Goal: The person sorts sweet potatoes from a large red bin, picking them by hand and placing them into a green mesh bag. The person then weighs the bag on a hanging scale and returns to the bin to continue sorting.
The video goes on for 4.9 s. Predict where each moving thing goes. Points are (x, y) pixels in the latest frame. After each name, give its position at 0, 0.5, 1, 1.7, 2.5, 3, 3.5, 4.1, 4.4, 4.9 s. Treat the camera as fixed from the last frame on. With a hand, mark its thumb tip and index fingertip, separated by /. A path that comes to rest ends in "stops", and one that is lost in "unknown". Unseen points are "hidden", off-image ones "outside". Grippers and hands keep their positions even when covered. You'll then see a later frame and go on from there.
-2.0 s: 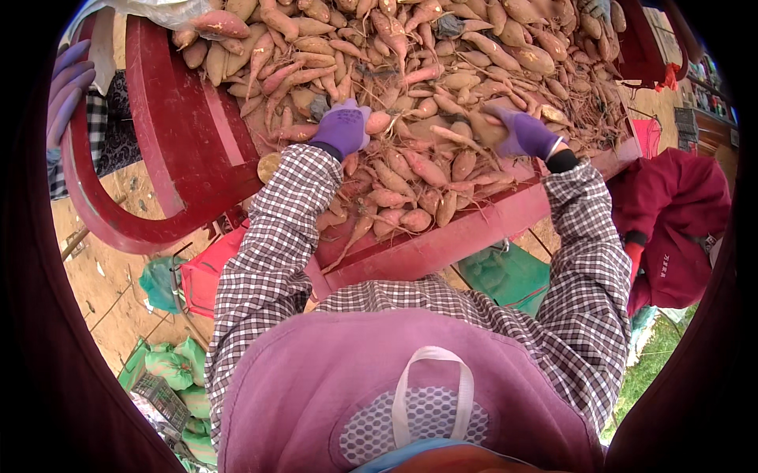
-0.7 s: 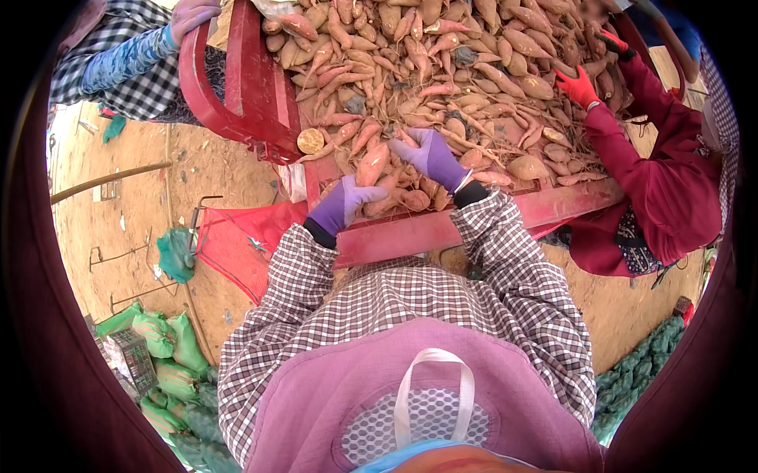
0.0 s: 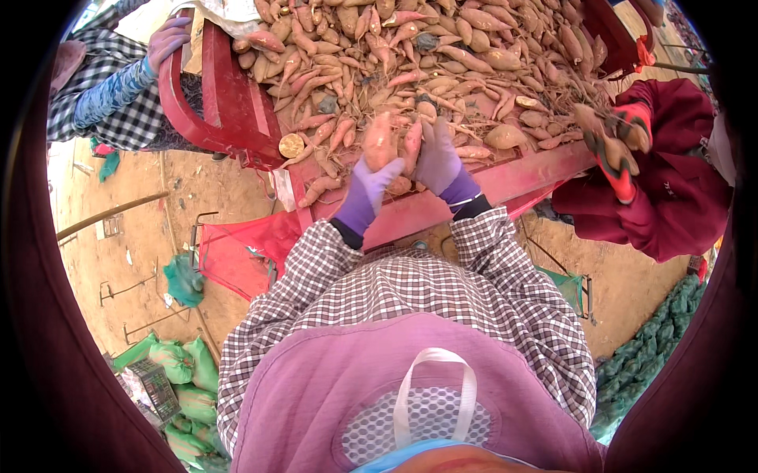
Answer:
plump pink sweet potato: (378, 141) (483, 247) (544, 307) hidden hidden hidden hidden hidden hidden hidden
slim reddish sweet potato: (411, 145) (501, 231) (538, 314) (264, 285) hidden hidden hidden hidden hidden hidden
long-tailed tapered sweet potato: hidden hidden hidden hidden hidden hidden (403, 58) (414, 87) (373, 125) (334, 179)
oval tan sweet potato: hidden hidden hidden hidden hidden (305, 65) (334, 57) (355, 140) (355, 140) (358, 188)
left hand: (401, 166)/(394, 144) (486, 265)/(500, 223) (481, 257)/(483, 238) (246, 288)/(252, 261) (326, 102)/(311, 107) (324, 71)/(334, 82) (379, 69)/(392, 79) (355, 147)/(349, 141) (366, 104)/(377, 100) (312, 156)/(333, 153)
right hand: (438, 120)/(405, 118) (494, 236)/(497, 210) (558, 311)/(555, 293) (282, 291)/(245, 268) (388, 41)/(395, 49) (383, 72)/(384, 56) (411, 50)/(394, 55) (418, 89)/(420, 82) (390, 104)/(384, 106) (369, 211)/(372, 185)

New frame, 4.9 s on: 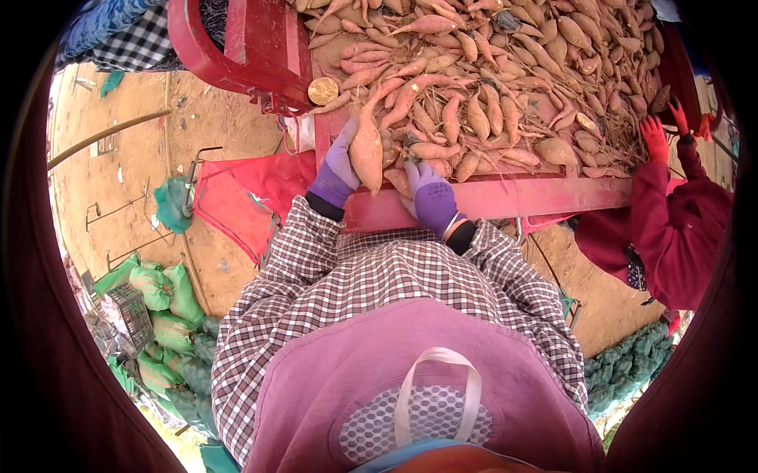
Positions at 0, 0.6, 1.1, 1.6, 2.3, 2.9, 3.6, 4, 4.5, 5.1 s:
long-tailed tapered sweet potato: (367, 151) (535, 294) hidden hidden hidden hidden hidden hidden hidden hidden
oval tan sweet potato: (399, 181) (560, 311) hidden hidden hidden hidden hidden hidden hidden hidden
round tan sweet potato: (557, 151) (557, 151) (557, 151) (555, 166) (547, 295) hidden hidden hidden hidden hidden
scuffed pink sweet potato: hidden hidden (436, 24) (410, 67) (438, 146) (391, 111) (429, 83) (430, 96) (431, 54) (413, 112)
left hand: (347, 116)/(374, 119) (481, 196)/(475, 175) (437, 42)/(425, 20) (421, 78)/(409, 69) (442, 164)/(442, 129) (410, 128)/(390, 101) (442, 97)/(437, 85) (450, 105)/(433, 90) (445, 54)/(439, 53) (420, 115)/(427, 111)
right hand: (398, 199)/(409, 168) (562, 311)/(548, 283) (558, 172)/(573, 154) (548, 170)/(567, 155) (569, 299)/(556, 280) (525, 185)/(534, 175) (537, 121)/(558, 105) (492, 131)/(492, 117) (453, 48)/(468, 51) (494, 106)/(492, 92)

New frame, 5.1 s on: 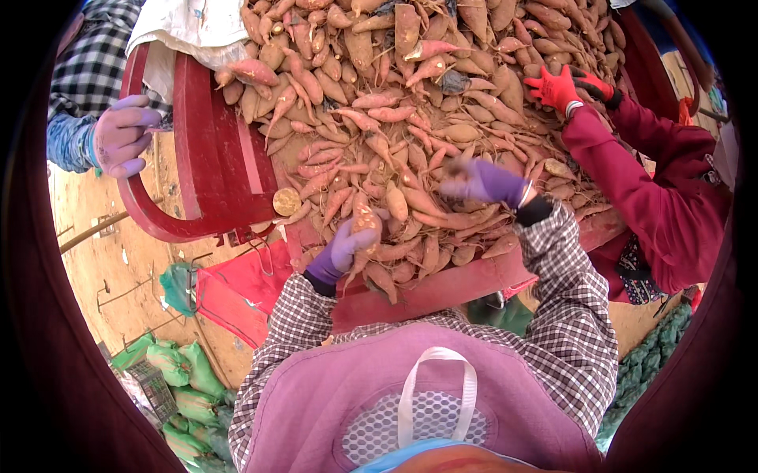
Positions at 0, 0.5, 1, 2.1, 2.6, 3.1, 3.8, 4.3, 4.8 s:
scuffed pink sweet potato: (365, 225) (360, 178) (345, 205) (222, 328) hidden hidden hidden hidden hidden
pointed tan sweet potato: hidden (464, 142) (495, 161) (207, 322) hidden hidden hidden hidden hidden
slender orange sweet potato: hidden hidden hidden hidden hidden (328, 88) (318, 187) (313, 239) (209, 316)
slender pink sweet potato: hidden hidden hidden hidden hidden hidden (330, 164) (320, 213) (234, 309)
long thick tan sweet potato: hidden hidden hidden hidden (364, 51) (364, 51) (370, 42) (355, 149) (363, 233)
left hand: (370, 229)/(382, 215) (380, 191)/(375, 179) (337, 175)/(359, 172) (208, 329)/(215, 317) (326, 186)/(321, 175) (332, 98)/(317, 91) (297, 168)/(317, 145) (301, 217)/(313, 193) (220, 315)/(220, 300)
right hand: (449, 193)/(447, 173) (467, 157)/(475, 138) (503, 130)/(475, 137) (208, 327)/(203, 308) (389, 123)/(403, 110) (332, 87)/(346, 80) (356, 50)/(384, 37) (368, 149)/(344, 149) (356, 249)/(357, 240)

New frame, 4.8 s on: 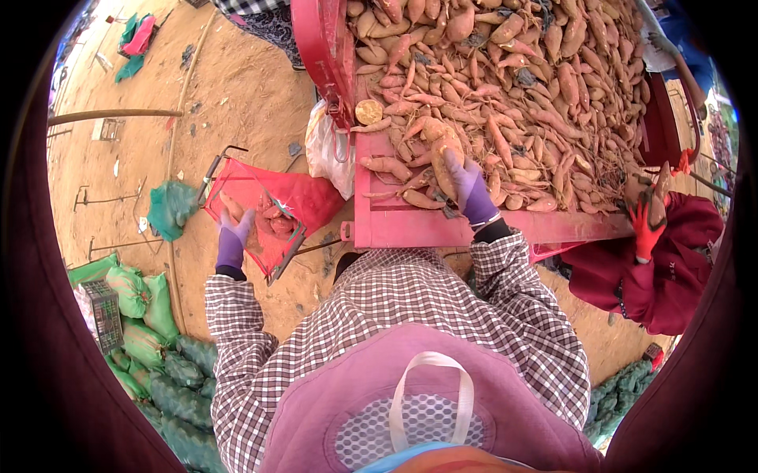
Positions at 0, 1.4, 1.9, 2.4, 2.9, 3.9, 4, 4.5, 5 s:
long thick tan sweet potato: (445, 154) (451, 78) (553, 279) (538, 346) hidden hidden hidden hidden hidden
thick blunt sweet potato: (507, 30) (477, 94) (563, 301) hidden hidden hidden hidden hidden hidden
huge round sweet potato: hidden outside outside outside outside (485, 238) (492, 264) (542, 356) hidden
large oval sweet potato: hidden hidden (586, 95) (586, 95) (557, 78) (570, 351) (564, 369) hidden hidden
left hand: (250, 207)/(249, 196) (466, 57)/(471, 61) (567, 289)/(572, 273) (535, 272)/(548, 242) (453, 13)/outside (512, 223)/(515, 235) (522, 253)/(521, 263) (541, 325)/(546, 299) (413, 92)/(418, 95)
right hand: (452, 153)/(441, 156) (485, 88)/(474, 80) (567, 309)/(562, 273) (546, 347)/(543, 332) (495, 93)/(511, 91) (544, 350)/(546, 324) (543, 370)/(544, 346) (539, 379)/(544, 353) (573, 184)/(581, 175)

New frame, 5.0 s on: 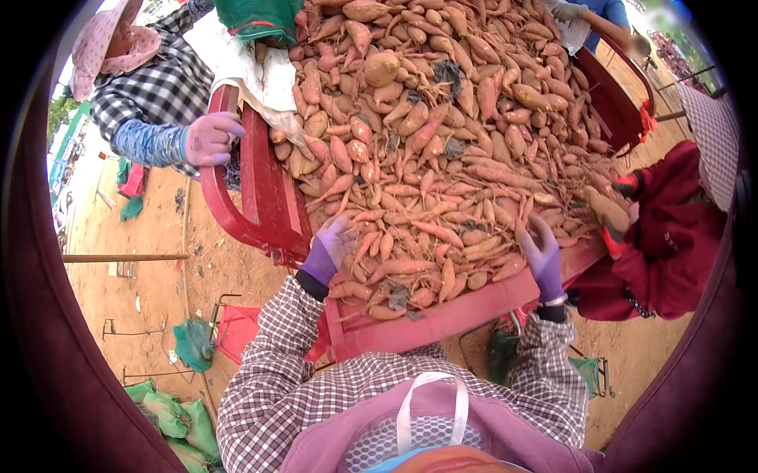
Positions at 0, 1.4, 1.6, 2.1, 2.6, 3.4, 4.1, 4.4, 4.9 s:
large smooth sweet potato: (381, 67) (356, 244) (368, 253) (570, 400) hidden hidden hidden hidden hidden
large scraped sweet potato: hidden (380, 144) (433, 232) (545, 420) hidden hidden hidden hidden hidden
long brown sweet potato: hidden hidden hidden hidden hidden (447, 188) (562, 344) (562, 410) hidden
large long red sweet potato: hidden hidden hidden hidden (498, 176) (467, 164) (604, 365) (584, 414) hidden
left hand: (342, 220)/(351, 218) (321, 247)/(349, 232) (341, 240)/(366, 233) (551, 405)/(564, 380) (454, 281)/(453, 266) (454, 187)/(455, 190) (561, 362)/(566, 348) (562, 412)/(570, 389) (462, 281)/(459, 268)
right hand: (523, 235)/(530, 219) (388, 123)/(386, 134) (451, 197)/(427, 202) (560, 399)/(563, 389) (571, 319)/(575, 315) (470, 179)/(482, 173) (567, 378)/(584, 356) (564, 420)/(572, 420) (518, 263)/(530, 250)

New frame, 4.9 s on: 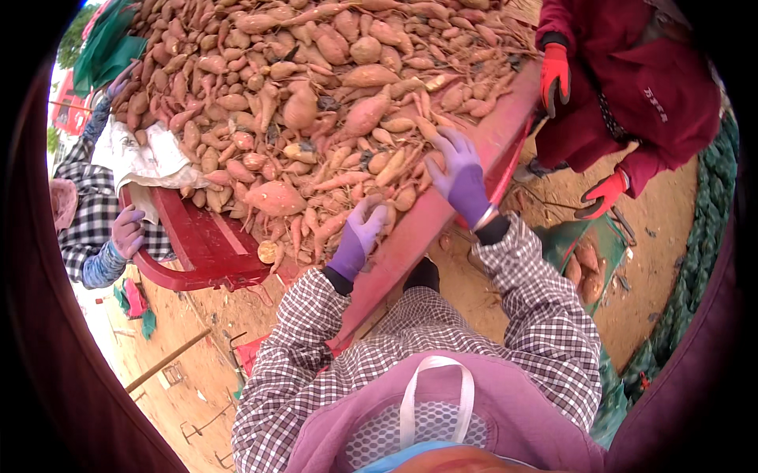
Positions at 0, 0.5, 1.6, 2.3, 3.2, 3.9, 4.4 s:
large speckled orange sweet potato: (275, 197) (275, 199) (350, 272) (608, 285) hidden hidden hidden
bulbous red sweet potato: (300, 106) (316, 121) (587, 258) (597, 246) hidden hidden hidden
small yellowish sweet potato: (301, 153) (301, 153) (301, 153) (301, 153) (301, 153) (344, 144) hidden
left hand: (385, 209)/(382, 198) (291, 195)/(273, 214) (320, 253)/(344, 234) (420, 280)/(412, 255) (298, 270)/(296, 262) (321, 187)/(310, 181) (315, 223)/(310, 210)
right hand: (433, 159)/(437, 138) (324, 163)/(316, 128) (584, 253)/(590, 251) (588, 282)/(614, 291) (518, 154)/(525, 140) (356, 145)/(347, 128) (356, 187)/(346, 172)

